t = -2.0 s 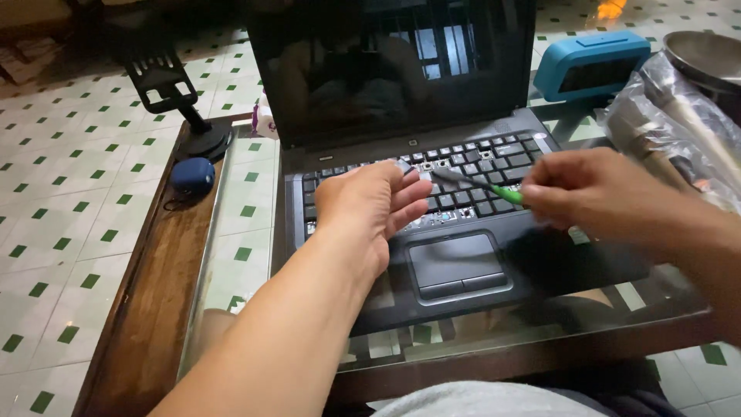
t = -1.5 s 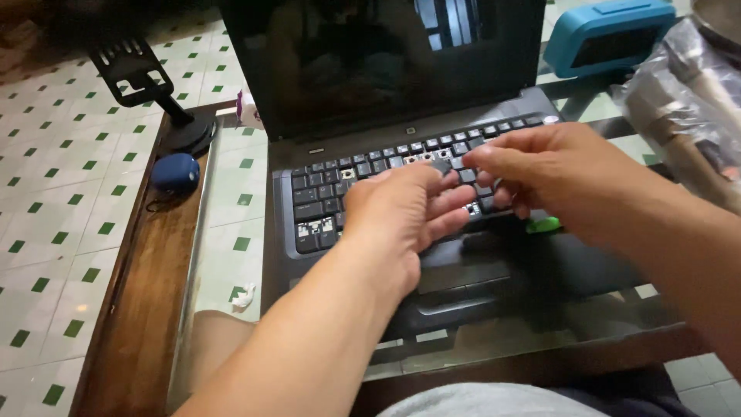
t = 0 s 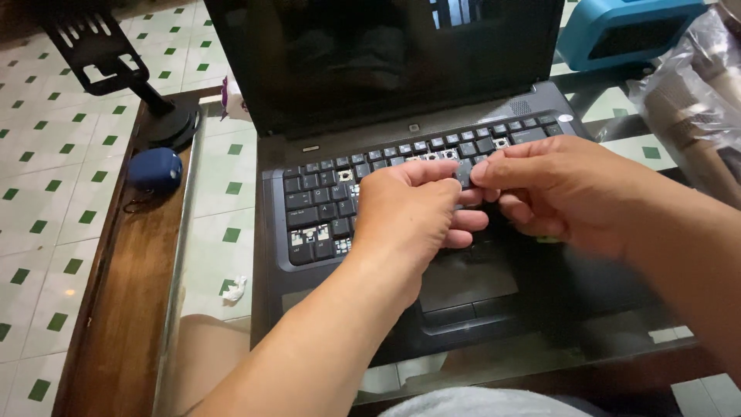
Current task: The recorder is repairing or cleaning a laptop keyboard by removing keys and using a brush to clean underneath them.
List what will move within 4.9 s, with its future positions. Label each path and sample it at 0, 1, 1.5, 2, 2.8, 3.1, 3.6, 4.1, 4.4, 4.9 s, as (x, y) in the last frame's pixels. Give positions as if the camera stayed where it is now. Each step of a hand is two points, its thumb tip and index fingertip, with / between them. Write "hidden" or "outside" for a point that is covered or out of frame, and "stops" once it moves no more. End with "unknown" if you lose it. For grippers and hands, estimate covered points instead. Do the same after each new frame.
left hand: (453, 181)/(460, 169) (454, 172)/(453, 169) (421, 148)/(422, 146) (427, 142)/(412, 149) (430, 148)/(415, 144) (432, 144)/(415, 138) (431, 152)/(410, 145) (421, 152)/(405, 156) (438, 157)/(403, 155) (355, 157)/(335, 138)
right hand: (484, 166)/(478, 183) (476, 160)/(477, 181) (478, 154)/(480, 168) (477, 159)/(476, 170) (472, 159)/(474, 171) (470, 171)/(467, 162) (471, 175)/(450, 161) (471, 176)/(431, 156) (478, 185)/(464, 182) (510, 154)/(491, 158)

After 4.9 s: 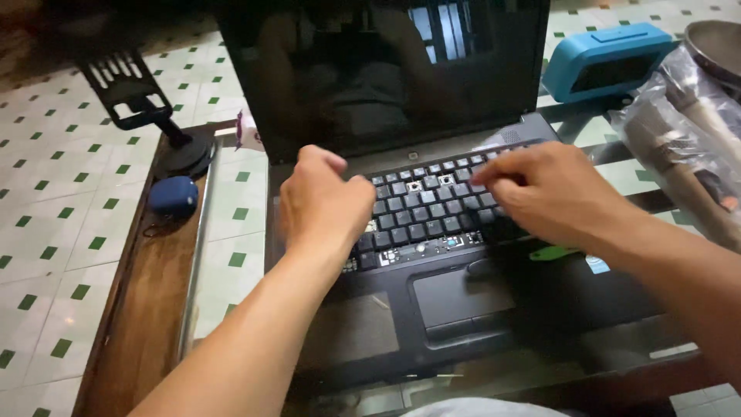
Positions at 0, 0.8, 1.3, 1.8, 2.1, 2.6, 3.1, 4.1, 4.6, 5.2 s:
green and black toothbrush: (544, 254) (521, 221) (514, 214) stops
left hand: (352, 184)/(335, 168) (405, 224)/(386, 187) (438, 217)/(416, 188) (440, 213)/(424, 186) (437, 213)/(423, 182) (435, 216)/(424, 184) (436, 213)/(423, 173) (434, 211)/(423, 187) (432, 211)/(424, 183) (432, 210)/(424, 181)
right hand: (495, 180)/(479, 184) (524, 240)/(535, 229) (514, 227)/(527, 216) (511, 222)/(523, 217) (509, 225)/(523, 214) (505, 234)/(518, 227) stops

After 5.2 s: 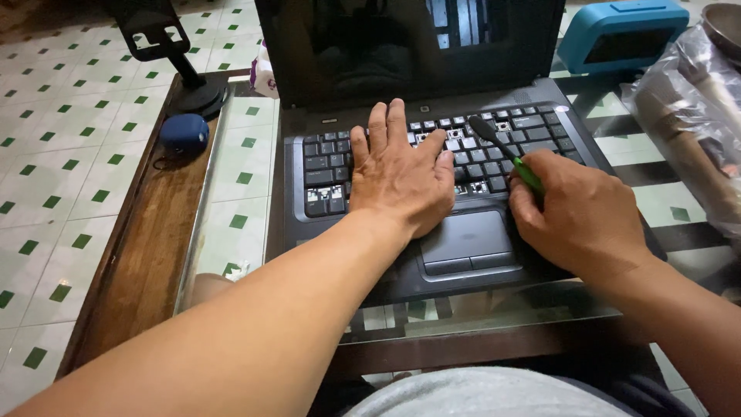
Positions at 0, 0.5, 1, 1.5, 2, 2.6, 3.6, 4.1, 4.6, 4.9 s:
green and black toothbrush: (522, 169) (523, 168) (524, 168) (524, 168) (523, 169) (523, 168) (522, 168) (532, 156) (509, 174) (504, 167)
left hand: (447, 157)/(440, 133) (447, 156)/(438, 132) (444, 156)/(436, 135) (443, 156)/(432, 137) (440, 157)/(425, 86) (445, 158)/(439, 131) (445, 156)/(439, 138) (378, 158)/(357, 118) (370, 186)/(353, 144) (393, 191)/(388, 151)
right hand: (517, 187)/(529, 181) (518, 186)/(528, 179) (517, 185)/(528, 180) (519, 186)/(529, 180) (519, 187)/(530, 179) (519, 187)/(531, 180) (515, 182)/(530, 182) (535, 166)/(543, 155) (522, 188)/(527, 171) (516, 190)/(515, 165)

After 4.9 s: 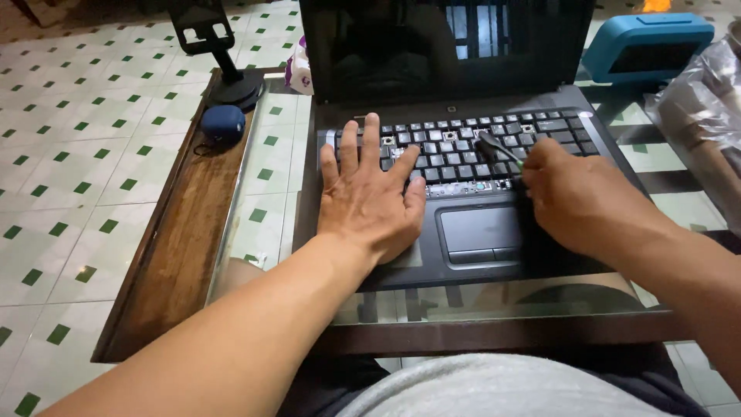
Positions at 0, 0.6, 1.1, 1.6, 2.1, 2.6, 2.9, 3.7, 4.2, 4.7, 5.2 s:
green and black toothbrush: (524, 166) (525, 147) (545, 152) (548, 151) (547, 157) stops
left hand: (418, 183)/(413, 145) (432, 174)/(416, 160) (439, 165)/(424, 144) (441, 163)/(427, 144) (447, 165)/(444, 143) (450, 164)/(444, 145) (450, 164)/(443, 144) (448, 166)/(443, 140) (447, 164)/(442, 145) (449, 164)/(445, 143) (450, 163)/(447, 138)
right hand: (535, 187)/(534, 164) (532, 160)/(536, 154) (551, 167)/(555, 158) (550, 162)/(558, 156) (548, 177)/(557, 156) (551, 182)/(558, 175) stops

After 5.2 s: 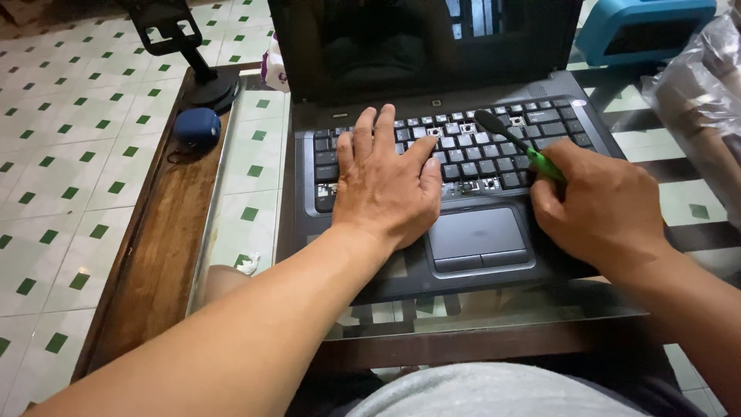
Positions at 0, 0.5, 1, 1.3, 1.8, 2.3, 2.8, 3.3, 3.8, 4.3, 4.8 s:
green and black toothbrush: (537, 158) (536, 157) (535, 159) (533, 160) (552, 165) (628, 140) (647, 135) (551, 121) (458, 108) (616, 94) (626, 93)
left hand: (434, 165)/(431, 137) (436, 168)/(427, 147) (434, 183)/(426, 138) (433, 184)/(422, 141) (391, 157)/(376, 120) (297, 189)/(275, 177) (318, 190)/(319, 212) (294, 142)/(270, 133) (286, 146)/(274, 138) (282, 146)/(268, 138) (302, 130)/(279, 128)
right hand: (543, 178)/(551, 173) (542, 176)/(550, 171) (540, 179)/(546, 171) (538, 181)/(545, 170) (549, 177)/(554, 168) (621, 152)/(638, 177) (639, 137)/(642, 184) (609, 97)/(643, 108) (477, 124)/(476, 103) (622, 107)/(633, 98) (630, 109)/(641, 101)

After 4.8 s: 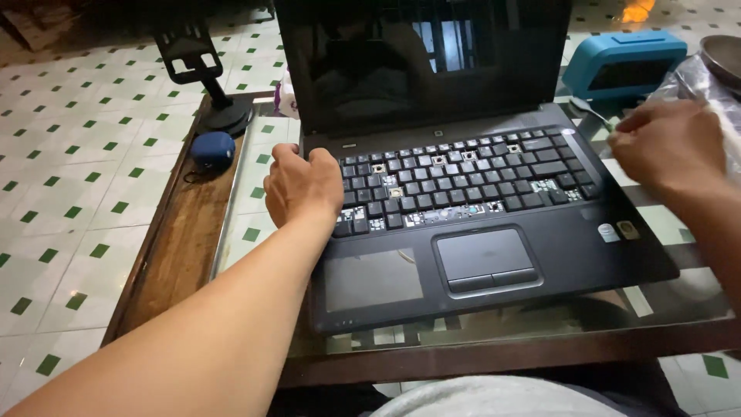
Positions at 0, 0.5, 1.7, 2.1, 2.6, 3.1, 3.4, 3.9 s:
green and black toothbrush: (613, 124) (580, 148) (495, 142) (474, 155) (334, 155) (380, 124) (392, 137) (350, 167)
left hand: (314, 154)/(291, 151) (307, 158)/(304, 161) (304, 157)/(304, 162) (303, 153)/(305, 160) (295, 150)/(298, 151) (385, 133)/(399, 148) (381, 159)/(387, 170) (344, 179)/(327, 184)
right hand: (617, 139)/(627, 132) (593, 158)/(590, 145) (502, 165)/(502, 155) (479, 180)/(483, 176) (350, 163)/(343, 158) (394, 146)/(388, 132) (579, 130)/(576, 109) (581, 139)/(585, 134)

